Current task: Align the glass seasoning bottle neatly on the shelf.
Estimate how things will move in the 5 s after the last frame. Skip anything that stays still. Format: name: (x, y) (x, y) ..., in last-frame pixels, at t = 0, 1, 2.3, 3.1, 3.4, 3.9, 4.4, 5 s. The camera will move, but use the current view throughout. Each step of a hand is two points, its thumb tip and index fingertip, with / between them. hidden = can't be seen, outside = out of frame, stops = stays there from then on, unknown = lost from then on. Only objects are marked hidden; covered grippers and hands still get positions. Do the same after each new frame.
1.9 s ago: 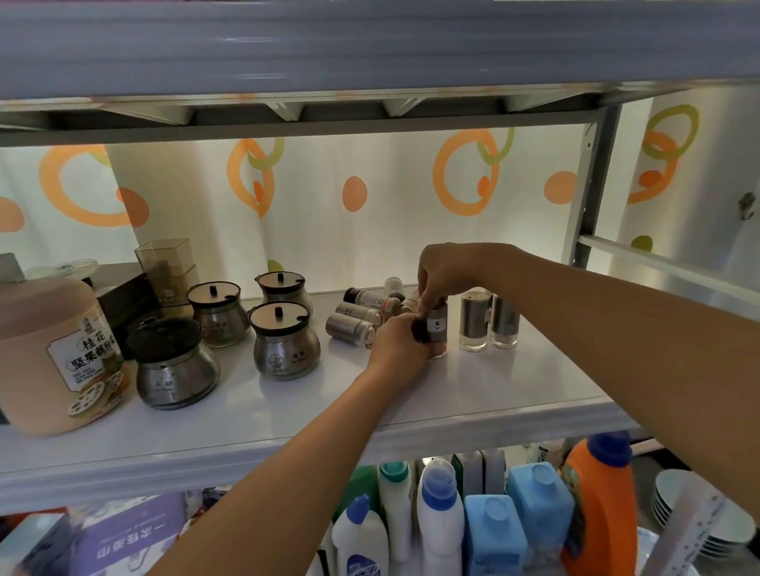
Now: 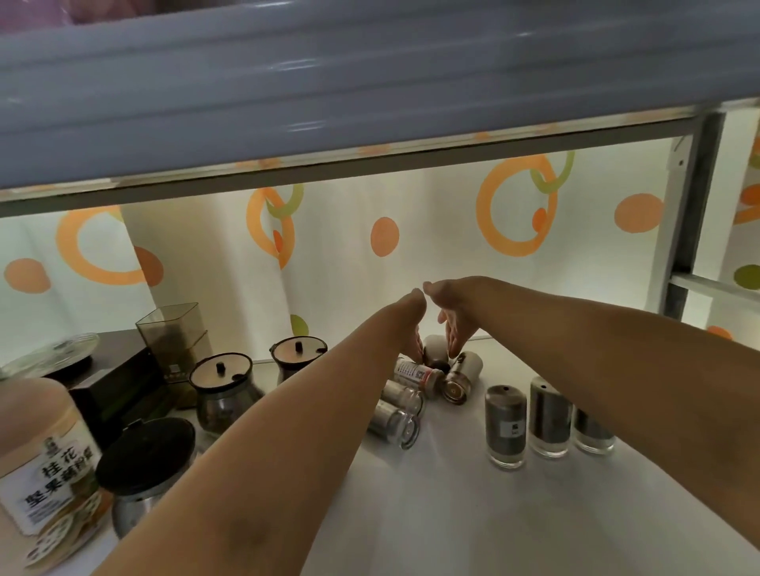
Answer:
small spice bottle with clear cap: (436, 350) (437, 359) (424, 362) stops
steel-sleeved glass shaker with black label: (462, 376) (462, 376) (462, 376) (478, 379) (482, 366) (494, 367) (482, 371) (478, 376)
left hand: (428, 303)/(426, 330) (402, 286)/(422, 330) (399, 286)/(416, 309) (468, 343)/(474, 368) (466, 336)/(473, 348) (460, 323)/(472, 349) (447, 308)/(455, 334) (435, 304)/(448, 337)
right hand: (418, 289)/(438, 328) (426, 347)/(437, 335) (433, 308)/(453, 310) (457, 314)/(498, 346) (465, 303)/(498, 336) (483, 346)/(494, 344) (464, 349)/(483, 347) (455, 335)/(487, 329)

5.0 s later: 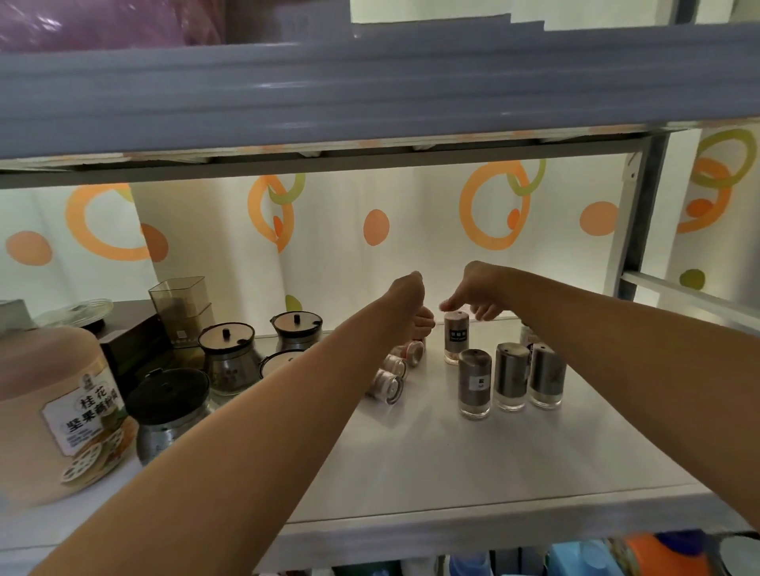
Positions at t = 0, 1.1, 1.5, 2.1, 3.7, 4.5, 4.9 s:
pepper bottle with black cap and red label: (411, 352) (411, 352) (390, 342) (386, 343) (385, 336) (381, 332) (380, 333)
right hand: (435, 310)/(463, 308) (382, 303)/(409, 321) (384, 311)/(405, 331) (392, 331)/(396, 333) (379, 311)/(378, 305) (370, 298)/(374, 295) (369, 321)/(367, 314)

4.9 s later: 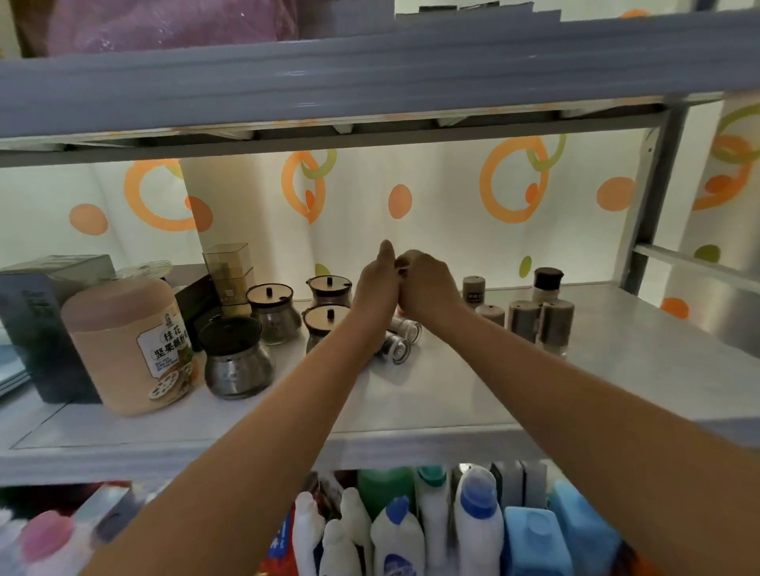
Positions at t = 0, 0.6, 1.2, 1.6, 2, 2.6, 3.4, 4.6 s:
steel-sleeved glass shaker: (393, 347) (393, 347) (415, 355) (412, 351) (415, 330) (415, 341) (406, 344) (406, 344)
left hand: (388, 246)/(416, 265) (364, 317)/(391, 311) (375, 320)/(404, 328) (390, 331)/(406, 334) (429, 346)/(422, 332) (424, 360)/(414, 328) (369, 312)/(409, 328) (387, 269)/(383, 281)
right hand: (398, 278)/(395, 274) (402, 332)/(407, 318) (410, 366)/(427, 344) (401, 357)/(425, 376) (421, 346)/(421, 343) (432, 360)/(425, 334) (438, 358)/(425, 342) (401, 310)/(409, 299)

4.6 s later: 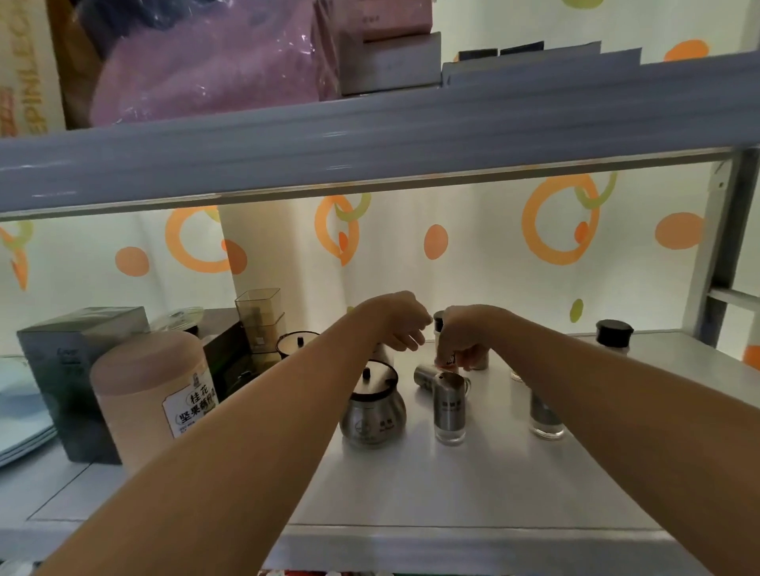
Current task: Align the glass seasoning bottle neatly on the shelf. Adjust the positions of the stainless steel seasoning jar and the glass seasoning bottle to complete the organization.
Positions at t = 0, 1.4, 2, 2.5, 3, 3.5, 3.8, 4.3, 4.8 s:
steel-sleeved glass shaker: (432, 378) (503, 351) (497, 380) (507, 411) (503, 419) (495, 419) stops
steel seasoning jar with shiny lid: (298, 346) (298, 346) (298, 346) (298, 346) (298, 346) (298, 346) (298, 346) (299, 368) (303, 367)
left hand: (426, 321)/(422, 332) (493, 313)/(487, 317) (512, 339)/(495, 339) (526, 384)/(500, 379) (526, 393)/(497, 386) (350, 317)/(350, 301) (321, 321)/(336, 309) (327, 346)/(323, 315) (324, 353)/(322, 318)
right hand: (442, 366)/(450, 353) (494, 339)/(491, 343) (492, 425)/(500, 419) (499, 437)/(497, 431) (498, 437)/(496, 433) (384, 327)/(385, 328) (351, 327)/(356, 314) (340, 344)/(352, 310) (347, 350)/(355, 318)

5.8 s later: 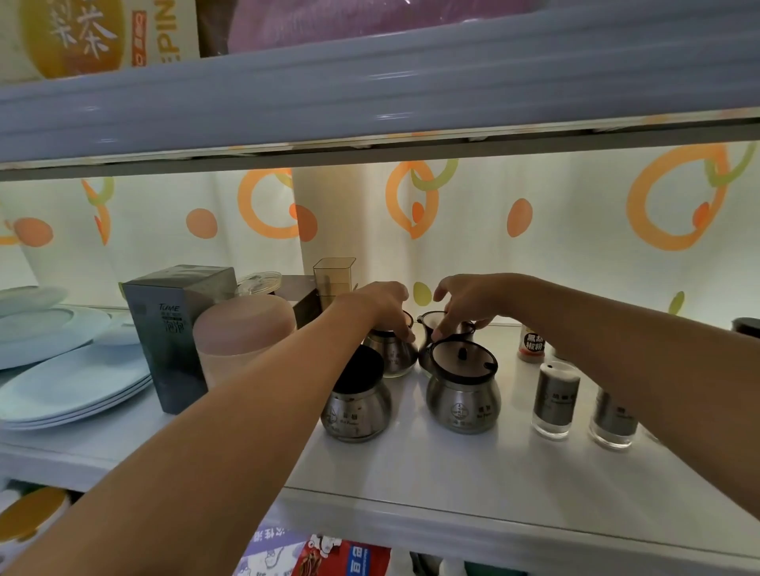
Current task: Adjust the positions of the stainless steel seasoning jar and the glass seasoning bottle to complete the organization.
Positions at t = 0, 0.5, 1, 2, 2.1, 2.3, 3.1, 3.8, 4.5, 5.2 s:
steel seasoning jar with black lid: (356, 395) (356, 395) (356, 395) (367, 393) (368, 391) (369, 389) (369, 388) (382, 389) stops
steel seasoning jar with shiny lid: (463, 385) (463, 385) (463, 385) (463, 385) (463, 385) (463, 385) (463, 385) (465, 396) (451, 403) (448, 402)
left hand: (415, 339)/(402, 297) (389, 299)/(390, 274) (318, 339)/(311, 343) (303, 384)/(318, 400) (299, 384)/(316, 400) (301, 382)/(319, 397) (300, 383)/(324, 403) (398, 403)/(428, 408) (393, 398)/(414, 407) (386, 400)/(405, 406)
right hand: (432, 336)/(435, 300) (406, 325)/(408, 287) (344, 376)/(349, 322) (341, 374)/(365, 328) (346, 370)/(365, 324) (349, 370)/(364, 322) (352, 368)/(372, 319) (439, 364)/(470, 328) (424, 380)/(452, 345) (416, 368)/(456, 342)

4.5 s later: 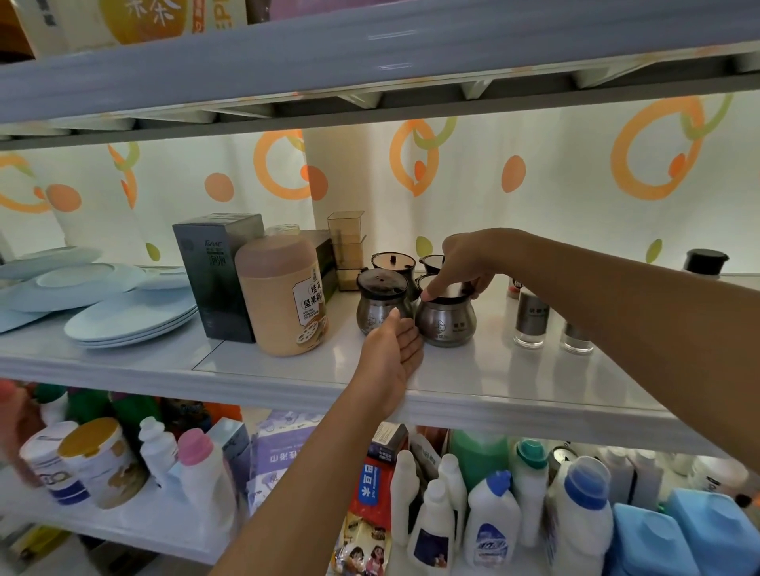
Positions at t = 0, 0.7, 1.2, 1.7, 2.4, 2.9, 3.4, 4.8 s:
steel-sleeved glass shaker: (531, 318) (531, 318) (531, 318) (535, 317) (522, 312) (500, 301) (489, 298) (496, 286)
steel-sleeved glass shaker: (578, 336) (578, 336) (578, 336) (578, 336) (578, 336) (578, 336) (578, 336) (570, 321)
left hand: (399, 312)/(416, 324) (393, 313)/(409, 323) (468, 193)/(488, 219) (493, 278)/(505, 293) (492, 308)/(504, 318) (503, 340)/(504, 316) (503, 336)/(514, 315) (564, 315)/(591, 322)
right hand: (424, 299)/(447, 271) (418, 288)/(451, 271) (515, 210)/(532, 209) (518, 301)/(516, 277) (525, 314)/(527, 303) (502, 304)/(504, 294) (488, 300)/(497, 293) (620, 329)/(600, 315)

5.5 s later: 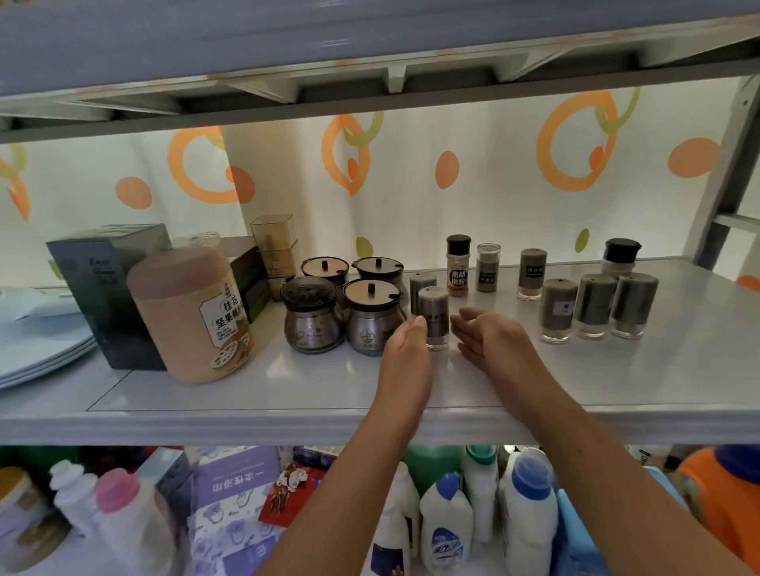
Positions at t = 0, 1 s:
left hand: (421, 317)/(432, 317) (420, 324)/(414, 309)

